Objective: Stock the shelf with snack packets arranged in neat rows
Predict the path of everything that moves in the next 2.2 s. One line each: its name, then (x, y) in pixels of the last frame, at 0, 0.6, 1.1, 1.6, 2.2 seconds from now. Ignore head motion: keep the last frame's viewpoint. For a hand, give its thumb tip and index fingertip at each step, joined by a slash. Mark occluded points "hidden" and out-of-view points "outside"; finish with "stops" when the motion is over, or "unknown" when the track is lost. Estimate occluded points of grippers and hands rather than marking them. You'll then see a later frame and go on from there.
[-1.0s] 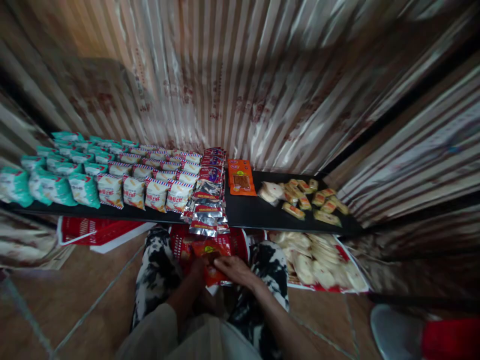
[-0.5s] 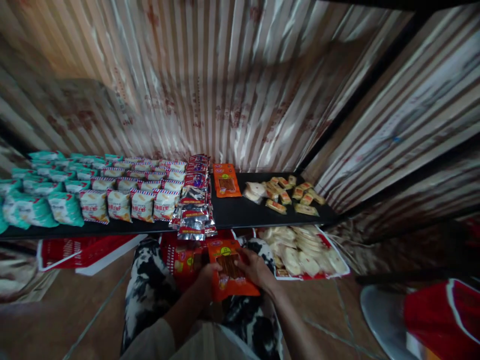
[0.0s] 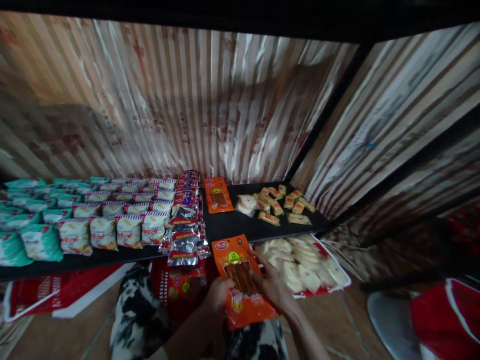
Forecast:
orange snack stick packet: (241, 279) (229, 224) (223, 205) stops
left hand: (237, 283)/(239, 279) (230, 226)/(222, 216) unknown
right hand: (252, 270)/(247, 251) (239, 222)/(234, 219) (231, 200)/(225, 198) stops

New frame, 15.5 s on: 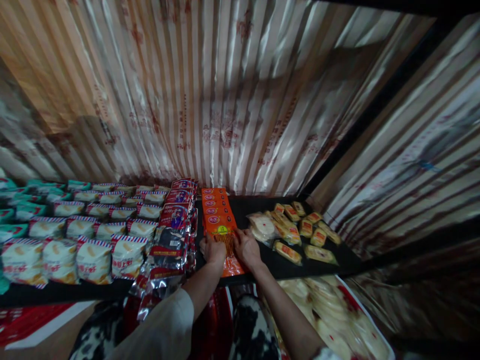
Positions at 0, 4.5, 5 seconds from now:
orange snack stick packet: hidden outside (233, 346)
left hand: (217, 244)/(209, 235) outside (219, 318)/(213, 307)
right hand: (236, 236)/(235, 230) outside (257, 346)/(248, 327)

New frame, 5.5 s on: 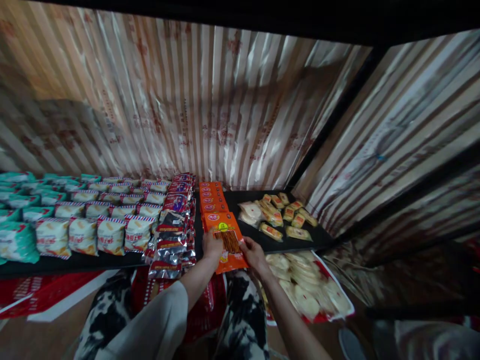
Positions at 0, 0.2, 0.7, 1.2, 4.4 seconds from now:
orange snack stick packet: (227, 240) (226, 233) (225, 232) (224, 233) (215, 244)
right hand: (239, 241)/(236, 240) (237, 234)/(234, 231) (237, 234)/(236, 228) (238, 234)/(237, 228) outside

